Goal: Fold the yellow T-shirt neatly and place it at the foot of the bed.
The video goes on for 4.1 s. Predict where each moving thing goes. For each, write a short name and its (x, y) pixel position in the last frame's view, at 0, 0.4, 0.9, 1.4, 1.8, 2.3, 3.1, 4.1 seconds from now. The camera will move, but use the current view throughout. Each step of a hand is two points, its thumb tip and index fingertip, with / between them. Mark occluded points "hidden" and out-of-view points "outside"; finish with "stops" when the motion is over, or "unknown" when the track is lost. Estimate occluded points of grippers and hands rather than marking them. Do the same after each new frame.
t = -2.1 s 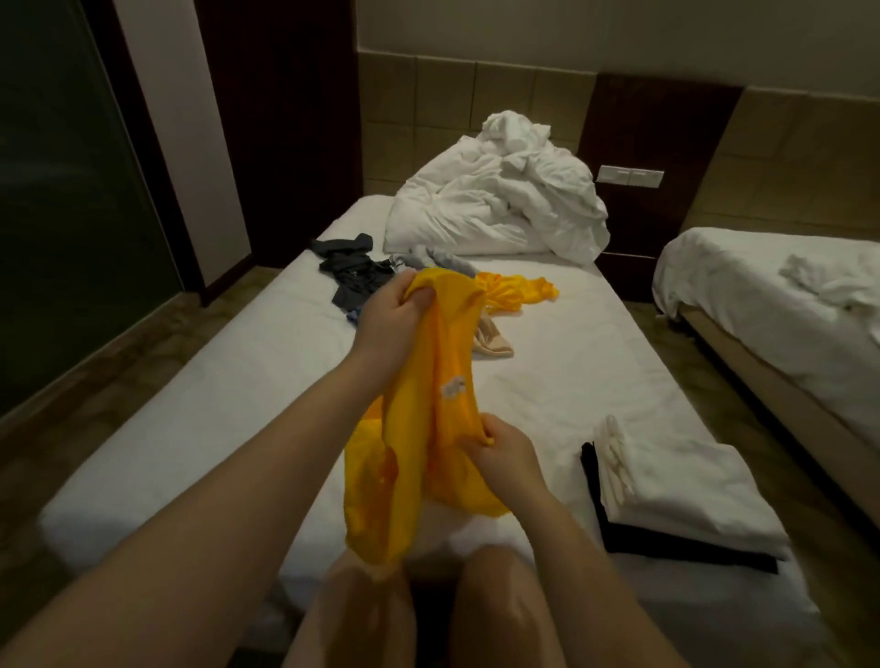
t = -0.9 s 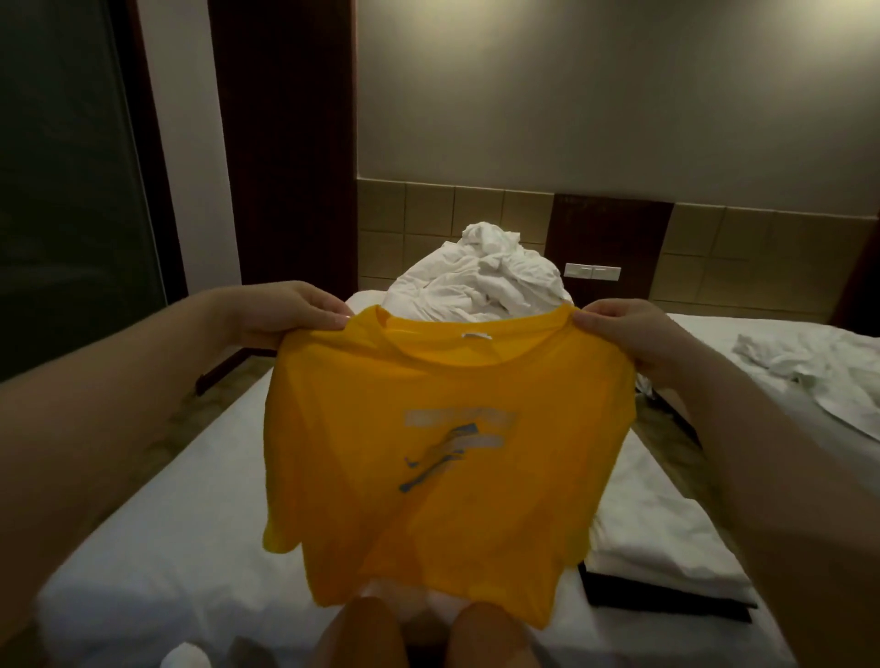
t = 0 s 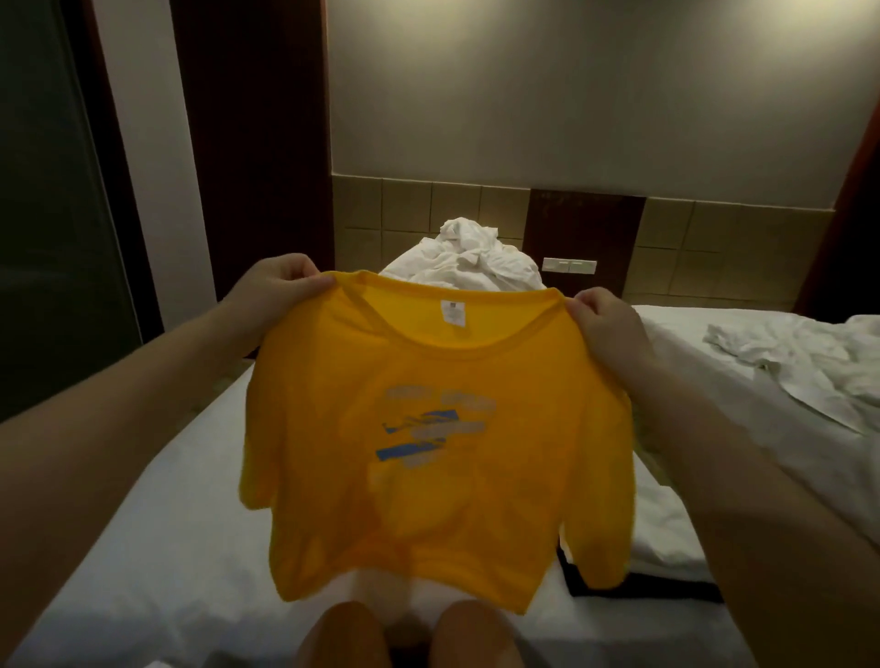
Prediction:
yellow T-shirt: (433, 441) (422, 484) (424, 484) (425, 561) (424, 541) (425, 544) (418, 414) (493, 347)
left hand: (336, 274)/(328, 288) (319, 343)/(327, 350) (345, 373)/(353, 380) (417, 437)/(425, 440) (415, 439)/(423, 443) (421, 440)/(433, 430) (435, 273)/(441, 265) (436, 291)/(438, 294)
right hand: (571, 293)/(570, 293) (530, 366)/(527, 373) (518, 365)/(517, 377) (432, 449)/(427, 463) (423, 443)/(419, 456) (434, 441)/(425, 444) (439, 254)/(443, 271) (507, 97)/(519, 103)

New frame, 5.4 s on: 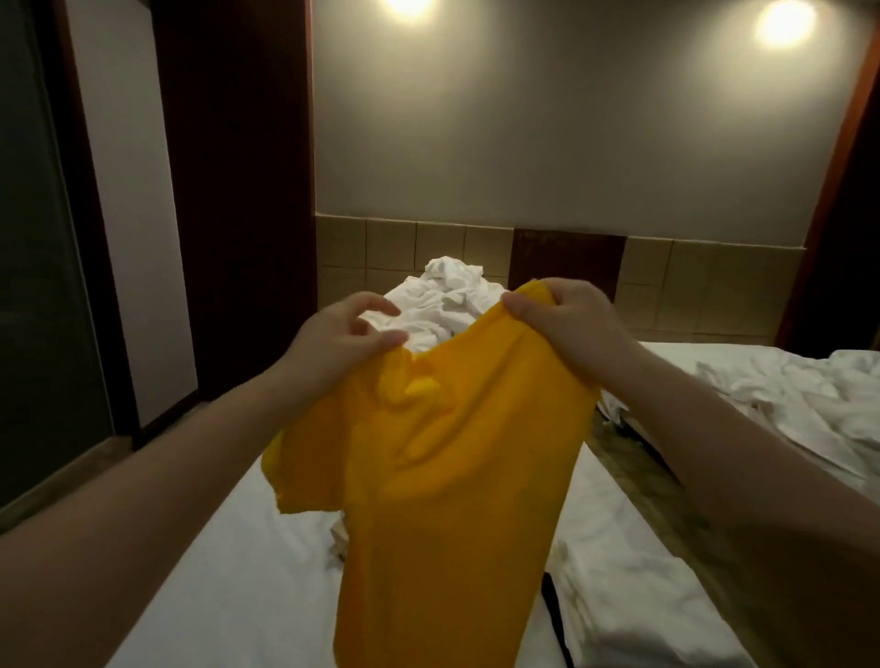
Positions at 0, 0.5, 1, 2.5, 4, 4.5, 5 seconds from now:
yellow T-shirt: (451, 482) outside outside (449, 482) (465, 421) (494, 458) (463, 467)
left hand: (409, 324)/(405, 306) (410, 606)/(425, 604) (371, 572)/(374, 574) (366, 379)/(361, 344) (318, 280)/(311, 275) (314, 325)/(308, 319) (307, 308)/(303, 303)
right hand: (503, 283)/(510, 291) outside/(412, 591) outside/(454, 667) (537, 250)/(536, 246) (581, 231)/(593, 217) (583, 270)/(590, 267) (585, 233)/(582, 221)

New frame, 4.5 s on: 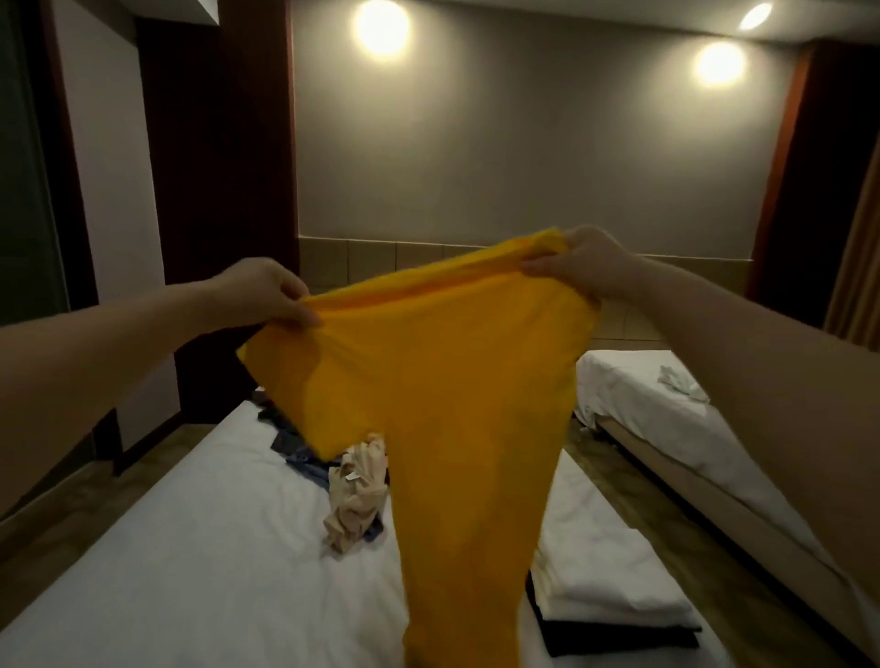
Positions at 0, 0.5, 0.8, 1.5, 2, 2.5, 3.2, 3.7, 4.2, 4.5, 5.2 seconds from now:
yellow T-shirt: (461, 420) (437, 429) (463, 370) (470, 396) (463, 361) (454, 316) outside outside outside outside outside
left hand: (318, 322)/(312, 318) (312, 308)/(308, 305) (315, 261)/(311, 257) (343, 246)/(342, 250) (388, 260)/(387, 267) (349, 283)/(351, 289) (298, 645)/outside (306, 665)/(309, 641) outside outside outside
right hand: (521, 274)/(528, 272) (521, 247)/(521, 238) (526, 181)/(539, 177) (543, 201)/(543, 189) (511, 238)/(516, 233) (503, 251)/(509, 252) outside outside outside outside outside

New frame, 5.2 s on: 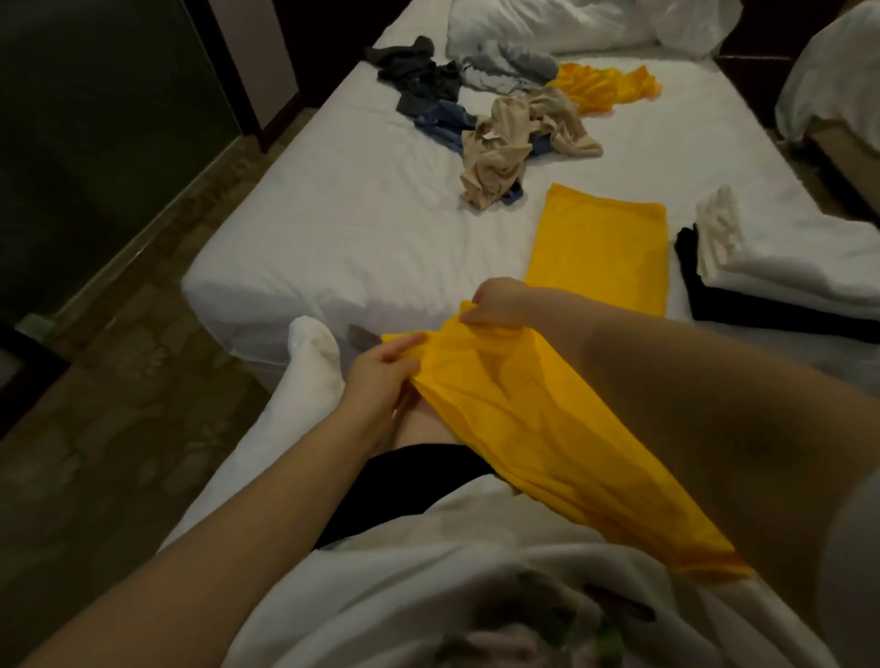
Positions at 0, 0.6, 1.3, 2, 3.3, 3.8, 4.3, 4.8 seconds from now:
yellow T-shirt: (557, 379) (577, 356) (608, 378) (597, 378) (632, 356) (635, 320) (658, 235) (589, 278)
left hand: (420, 369)/(420, 335) (439, 363)/(405, 309) (588, 413)/(596, 346) (523, 414)/(549, 392) (567, 382)/(566, 394) (561, 361)/(581, 356) (599, 211)/(616, 238) (555, 204)/(568, 230)
right hand: (455, 316)/(482, 314) (495, 297)/(475, 284) (653, 349)/(646, 360) (627, 350)/(632, 321) (673, 460)/(692, 491) (723, 387)/(668, 391) (742, 202)/(703, 214) (623, 205)/(629, 217)

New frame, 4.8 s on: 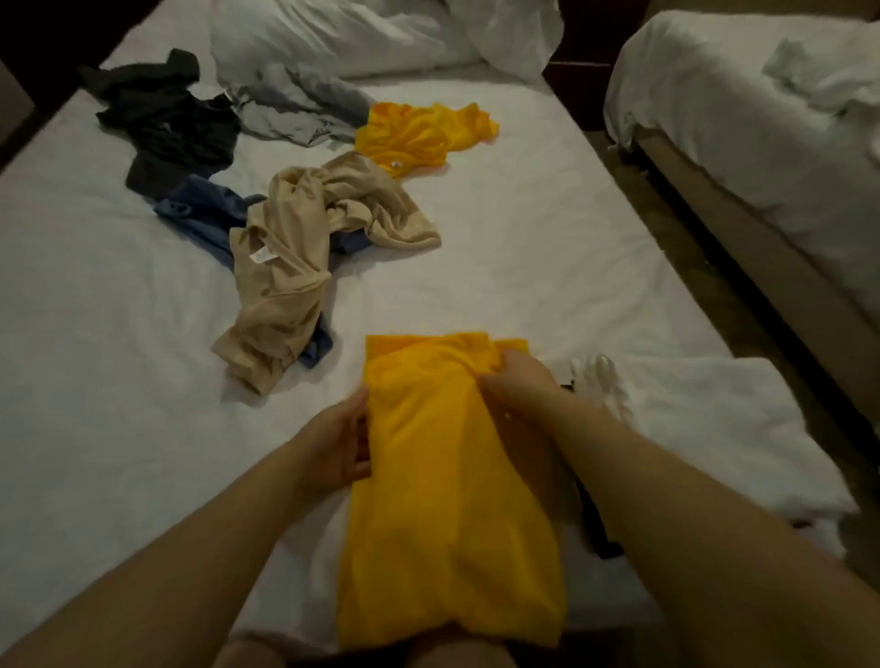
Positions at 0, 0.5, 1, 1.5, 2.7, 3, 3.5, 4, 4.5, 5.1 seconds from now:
yellow T-shirt: (447, 489) (452, 487) (452, 486) (455, 497) (464, 619) (464, 655) outside (451, 599) (440, 504) (453, 563)
left hand: (375, 379)/(407, 404) (384, 402)/(380, 395) (388, 436)/(372, 425) (407, 574)/(373, 546) outside outside outside (326, 477)/(315, 494) (359, 410)/(346, 433) (395, 545)/(378, 457)
right hand: (476, 357)/(488, 361) (498, 333)/(516, 322) (527, 363)/(538, 345) (511, 520)/(549, 476) outside/(558, 665) outside outside (562, 496)/(558, 489) (521, 429)/(525, 431) (525, 511)/(528, 449)

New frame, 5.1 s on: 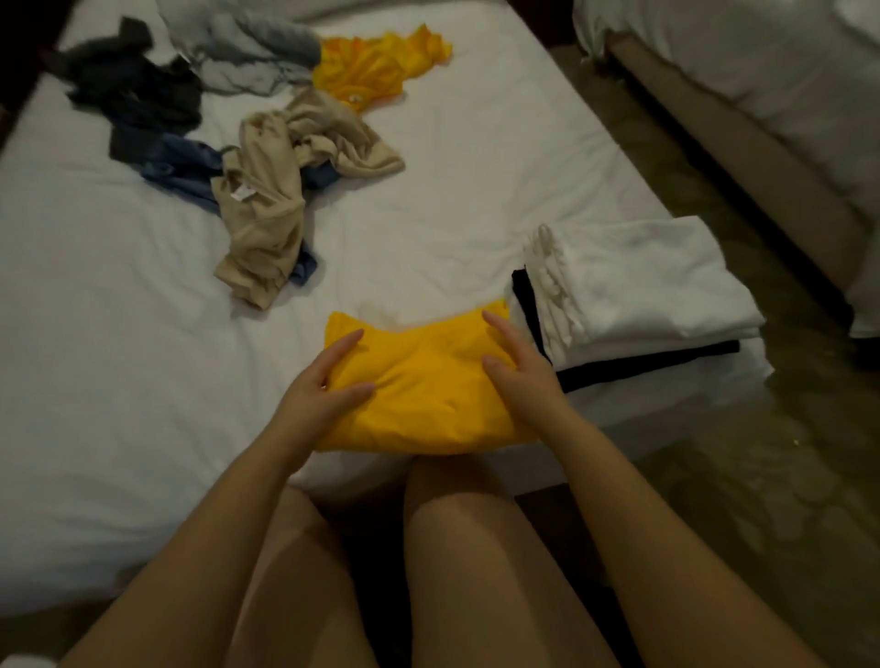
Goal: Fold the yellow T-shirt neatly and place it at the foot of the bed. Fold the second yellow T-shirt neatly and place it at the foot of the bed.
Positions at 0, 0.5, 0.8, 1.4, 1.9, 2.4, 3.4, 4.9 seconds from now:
yellow T-shirt: (424, 386) (620, 285) (672, 254) (616, 282) (649, 275) stops
yellow T-shirt: (374, 65) (374, 65) (374, 65) (374, 65) (374, 65) (374, 65) (365, 71) (418, 517)
left hand: (380, 382)/(358, 323) (575, 289)/(536, 224) (652, 256)/(591, 199) (600, 276)/(545, 239) (414, 213)/(384, 178) (372, 155)/(359, 130) (368, 139)/(350, 122) (76, 207)/(157, 211)
right hand: (484, 355)/(483, 309) (712, 250)/(716, 188) (746, 220)/(755, 175) (671, 241)/(674, 214) (480, 181)/(475, 153) (406, 151)/(419, 143) (368, 111)/(371, 122) unknown

